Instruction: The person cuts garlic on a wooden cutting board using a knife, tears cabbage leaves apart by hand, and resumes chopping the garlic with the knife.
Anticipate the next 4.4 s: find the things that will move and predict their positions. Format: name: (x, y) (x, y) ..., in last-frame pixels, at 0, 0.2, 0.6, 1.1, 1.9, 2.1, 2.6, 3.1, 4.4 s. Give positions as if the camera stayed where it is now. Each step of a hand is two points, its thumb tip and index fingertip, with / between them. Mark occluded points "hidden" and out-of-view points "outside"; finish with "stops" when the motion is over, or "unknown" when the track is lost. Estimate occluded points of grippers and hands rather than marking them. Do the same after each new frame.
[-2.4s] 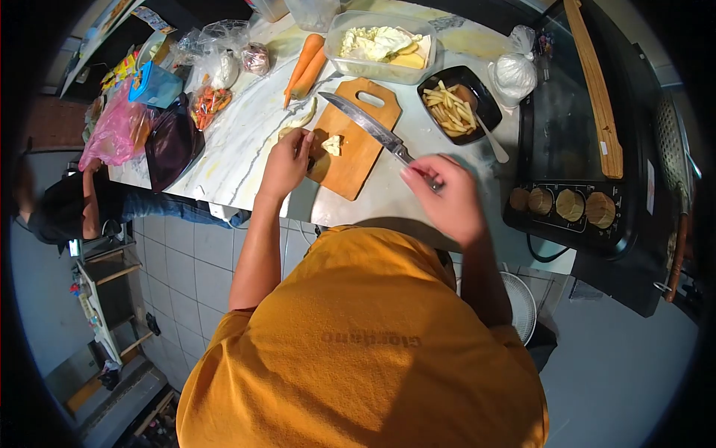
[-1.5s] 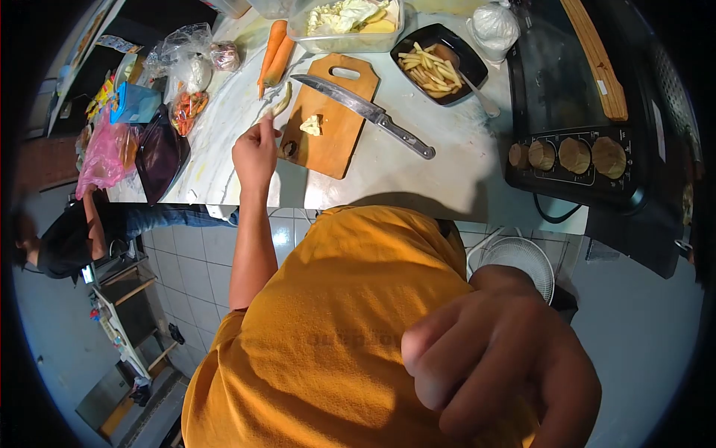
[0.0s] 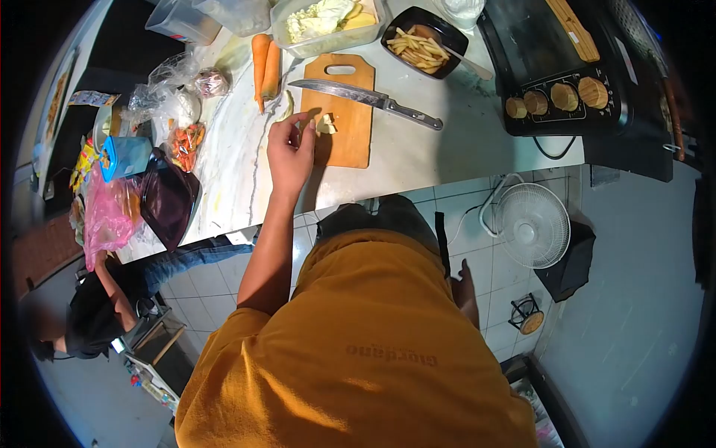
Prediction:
peeled garlic cloves: (326, 124) (326, 124) (326, 124) (326, 124) (322, 123) (322, 122) (318, 116) (316, 104) (338, 105)
left hand: (312, 126)/(307, 118) (312, 125)/(306, 118) (311, 120)/(301, 115) (312, 128)/(304, 127) (328, 132)/(317, 116) (329, 130)/(320, 114) (315, 119)/(311, 115) (314, 112)/(311, 103) (339, 115)/(335, 106)
right hand: (464, 259)/(456, 266) (462, 241)/(457, 255) (467, 225)/(473, 224) (480, 211)/(481, 209) (469, 177)/(462, 178) (469, 184)/(463, 185) (414, 111)/(425, 96) (389, 116)/(402, 106) (388, 130)/(397, 136)

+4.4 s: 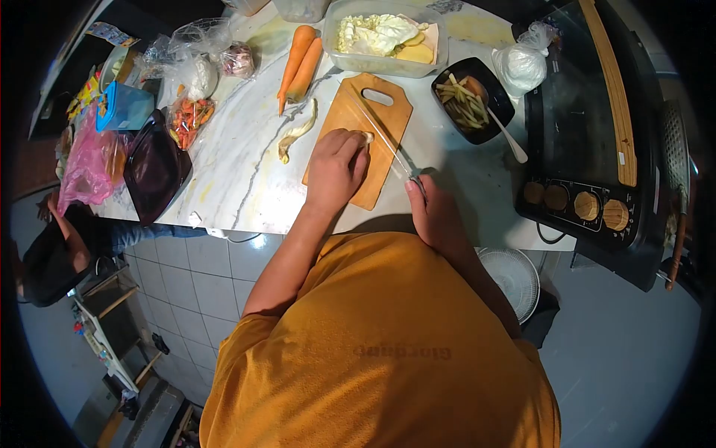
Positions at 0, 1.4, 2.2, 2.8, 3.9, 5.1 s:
left hand: (365, 150)/(364, 139) (364, 148)/(365, 142) (364, 148)/(365, 143) (364, 149)/(363, 143) (364, 148)/(364, 144) (363, 177)/(360, 167)
right hand: (410, 184)/(415, 191) (399, 186)/(411, 196) (396, 177)/(408, 188) (405, 191)/(418, 200) (396, 184)/(409, 196) (402, 184)/(415, 193)

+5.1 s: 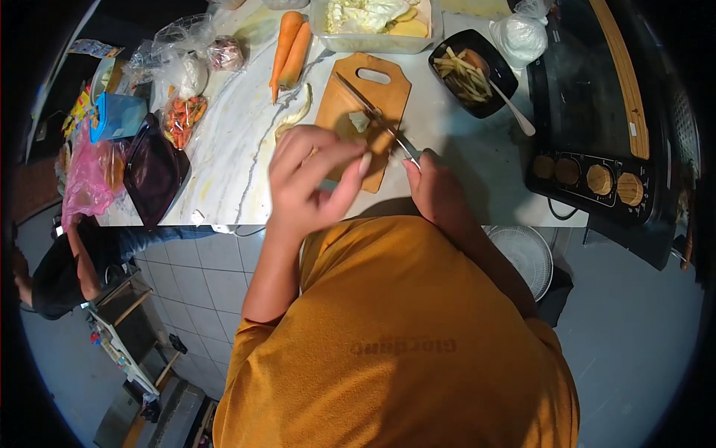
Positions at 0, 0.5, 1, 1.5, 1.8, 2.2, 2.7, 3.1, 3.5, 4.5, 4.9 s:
left hand: (361, 158)/(356, 148) (396, 345)/(384, 342) (385, 328)/(383, 312) (383, 295)/(393, 298) (388, 283)/(407, 298) (373, 203)/(395, 194) (363, 134)/(355, 121) stops

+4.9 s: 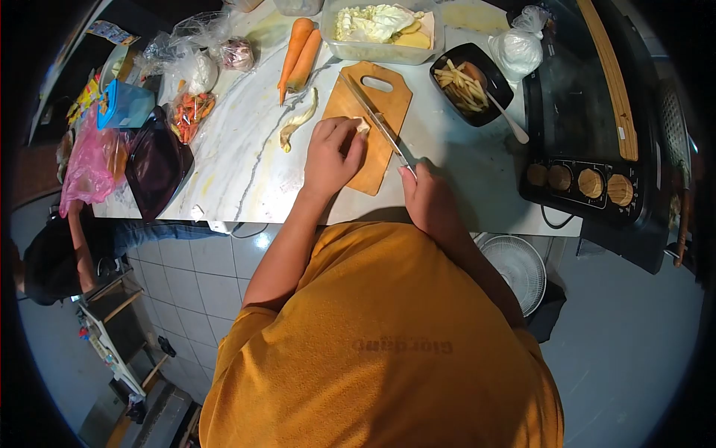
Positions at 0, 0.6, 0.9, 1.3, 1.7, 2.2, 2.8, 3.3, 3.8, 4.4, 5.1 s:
large kitchen knife: (388, 134) (378, 136) (377, 137) (376, 135) (380, 132) (376, 132) (374, 133) stops
right hand: (402, 172)/(416, 181) (394, 170)/(409, 181) (392, 169)/(409, 178) (391, 169)/(408, 176) (397, 167)/(413, 175) (394, 170)/(409, 181) (393, 169)/(406, 180) (392, 169)/(407, 178) (391, 167)/(408, 176) (388, 163)/(405, 169) (391, 168)/(407, 178)

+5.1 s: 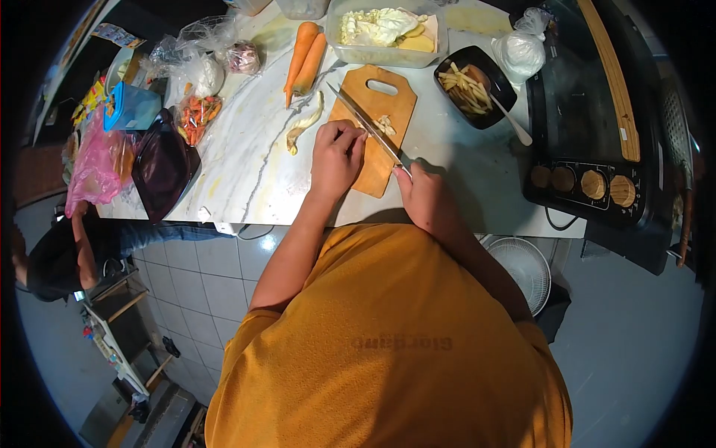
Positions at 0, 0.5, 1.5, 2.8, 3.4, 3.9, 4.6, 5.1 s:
large kitchen knife: (375, 134) (377, 136) (382, 134) (409, 132) (402, 144) (416, 138) (409, 140) (403, 137)
left hand: (362, 137)/(360, 134) (363, 138)/(360, 134) (361, 137)/(360, 130) (379, 131)/(364, 114) (376, 140)/(360, 120) (385, 137)/(360, 115) (382, 135)/(372, 115) (375, 132)/(369, 123)
right hand: (396, 171)/(412, 181) (395, 171)/(410, 180) (401, 170)/(420, 178) (426, 170)/(439, 182) (419, 180)/(432, 190) (430, 175)/(440, 186) stops

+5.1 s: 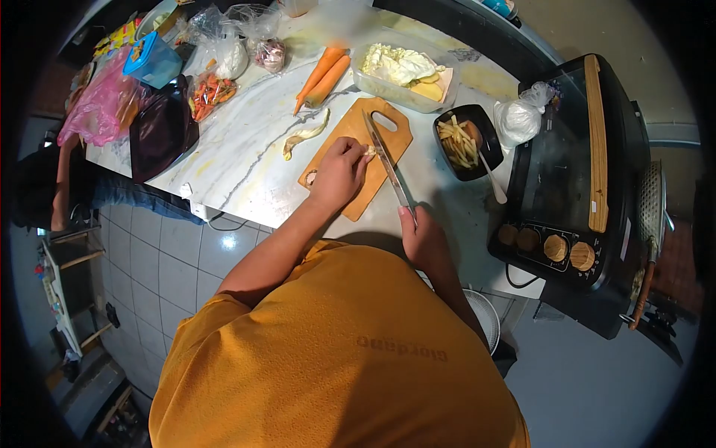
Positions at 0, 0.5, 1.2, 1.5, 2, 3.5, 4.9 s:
large kitchen knife: (392, 171) (386, 169) (385, 169) (385, 167) (380, 162) (387, 162) (379, 162)
right hand: (403, 210)/(409, 221) (398, 204)/(406, 217) (400, 204)/(407, 219) (397, 205)/(405, 217) (388, 198)/(401, 206) (394, 196)/(403, 207) (387, 198)/(398, 207)

